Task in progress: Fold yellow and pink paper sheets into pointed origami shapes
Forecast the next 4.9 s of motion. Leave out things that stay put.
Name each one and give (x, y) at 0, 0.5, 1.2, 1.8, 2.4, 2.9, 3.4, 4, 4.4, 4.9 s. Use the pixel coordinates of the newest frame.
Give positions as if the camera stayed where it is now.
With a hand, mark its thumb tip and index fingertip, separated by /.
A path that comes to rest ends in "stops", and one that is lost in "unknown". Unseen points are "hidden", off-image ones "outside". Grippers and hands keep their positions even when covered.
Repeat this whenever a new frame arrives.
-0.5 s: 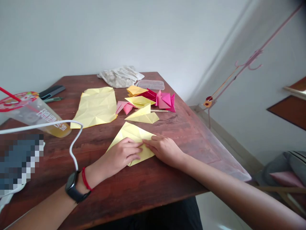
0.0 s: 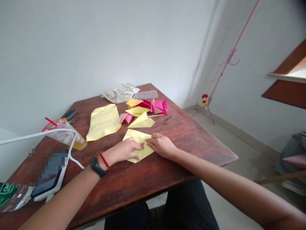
yellow creased origami paper: (139, 143) (143, 145) (144, 144) (143, 145) (134, 151) (135, 149) (136, 145) stops
left hand: (140, 160)/(146, 150) (139, 159)/(143, 151) (139, 160)/(144, 151) (141, 161)/(146, 150) (127, 184)/(133, 155) (119, 164)/(132, 156) (123, 151)/(132, 151) (124, 148)/(127, 138) (118, 156)/(135, 146) (127, 160)/(140, 159)
right hand: (148, 143)/(146, 142) (140, 181)/(137, 168) (162, 159)/(156, 157) (157, 160)/(152, 152) (143, 150)/(141, 148) (141, 146)/(140, 145) (142, 150)/(140, 147) stops

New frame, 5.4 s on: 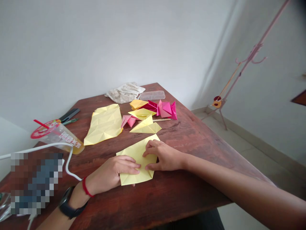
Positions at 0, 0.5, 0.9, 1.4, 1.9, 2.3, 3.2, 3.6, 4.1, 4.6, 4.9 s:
left hand: (132, 172)/(144, 175) (132, 165)/(133, 170) (136, 156)/(134, 159) (135, 155)/(133, 157) (134, 154)/(134, 157) (141, 171)/(145, 170) (144, 185)/(152, 175) (145, 190)/(152, 175) (146, 192)/(152, 177) (146, 194)/(151, 180) (146, 195)/(151, 180)
right hand: (148, 169)/(143, 158) (150, 179)/(139, 156) (151, 173)/(139, 153) (150, 178)/(142, 164) (151, 178)/(141, 162) (151, 183)/(141, 162) (152, 182)/(140, 158) (152, 181)/(141, 155) (151, 181)/(141, 156) (152, 181)/(140, 158) (152, 181)/(141, 155)

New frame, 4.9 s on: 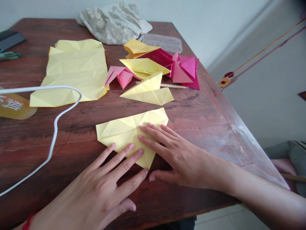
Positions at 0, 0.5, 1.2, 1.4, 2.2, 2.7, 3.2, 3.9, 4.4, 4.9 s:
yellow creased origami paper: (133, 135) (133, 135) (133, 135) (134, 135) (135, 136) (135, 137) (136, 137) (134, 142) (132, 143) (131, 141)
left hand: (140, 200)/(149, 175) (138, 214)/(149, 173) (137, 207)/(149, 172) (142, 193)/(145, 166) (141, 187)/(143, 149) (142, 193)/(146, 150) (145, 192)/(141, 142) (143, 195)/(149, 154) (141, 206)/(144, 158) (141, 187)/(136, 144)
right hand: (149, 177)/(136, 138) (149, 177)/(136, 140) (151, 177)/(138, 135) (149, 180)/(138, 134) (149, 162)/(134, 139) (148, 160)/(132, 137) (148, 162)/(134, 138) (154, 198)/(135, 138) (142, 157)/(133, 139) (141, 155)/(134, 137)

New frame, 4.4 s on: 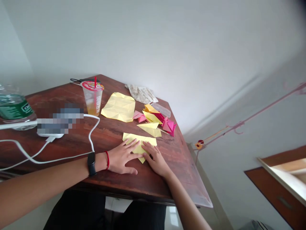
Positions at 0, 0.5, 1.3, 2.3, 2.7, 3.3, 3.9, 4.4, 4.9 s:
yellow creased origami paper: (141, 145) (140, 145) (138, 146) (138, 145) (141, 147) (145, 167) (145, 163) (147, 157) (154, 142)
left hand: (138, 175)/(143, 156) (139, 168)/(141, 148) (139, 178)/(141, 159) (127, 150)/(122, 138) (139, 174)/(140, 166) (138, 182)/(142, 167) (136, 173)/(139, 166) (134, 164)/(131, 164) (142, 151)/(140, 149)
right hand: (143, 154)/(140, 146) (141, 155)/(139, 146) (143, 153)/(140, 143) (141, 151)/(139, 145) (148, 154)/(147, 146) (139, 197)/(141, 177) (155, 181)/(152, 180) (152, 167)/(153, 163) (161, 151)/(162, 152)

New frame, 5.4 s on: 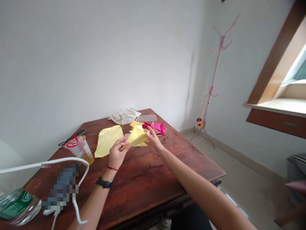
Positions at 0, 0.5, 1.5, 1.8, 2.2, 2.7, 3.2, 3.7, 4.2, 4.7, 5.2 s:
yellow creased origami paper: (137, 135) (139, 145) (142, 150) (140, 152) (141, 151) (143, 150) (143, 152) (143, 150) (142, 150) (142, 150) (141, 161)
left hand: (132, 147)/(128, 146) (133, 151)/(129, 151) (134, 152)/(132, 150) (134, 151)/(134, 151) (136, 154)/(135, 152) (137, 154)/(137, 154) (136, 152)/(133, 160) (135, 152)/(134, 154) (133, 150)/(131, 153) (131, 149)/(130, 148) (139, 155)/(139, 160)
right hand: (146, 135)/(147, 127) (142, 143)/(141, 138) (144, 143)/(144, 143) (142, 144)/(143, 144) (143, 144)/(143, 142) (145, 141)/(146, 141) (144, 142)/(144, 141) (146, 140)/(147, 140) (146, 140)/(146, 140) (146, 140)/(147, 139) (139, 150)/(140, 150)

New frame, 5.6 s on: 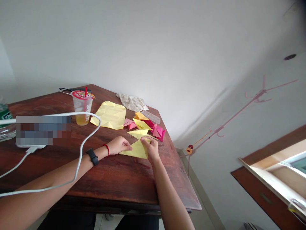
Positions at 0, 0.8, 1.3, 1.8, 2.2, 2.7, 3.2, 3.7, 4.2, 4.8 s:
yellow creased origami paper: (137, 150) (140, 149) (138, 149) (139, 148) (138, 147) (136, 133) (137, 136) (133, 131) (138, 137) (133, 136)
left hand: (135, 150)/(132, 151) (137, 152)/(135, 152) (136, 155)/(133, 155) (138, 153)/(134, 154) (139, 145)/(134, 150) (135, 134)/(134, 137) (137, 136)/(137, 138) (132, 131)/(130, 135) (134, 141)/(132, 143) (133, 146)/(133, 132)
right hand: (140, 139)/(141, 140) (143, 139)/(144, 139) (140, 140)/(141, 138) (141, 139)/(142, 138) (141, 137)/(140, 138) (138, 139)/(137, 146) (146, 136)/(138, 150) (157, 134)/(151, 145) (144, 137)/(147, 132) (136, 147)/(134, 145)

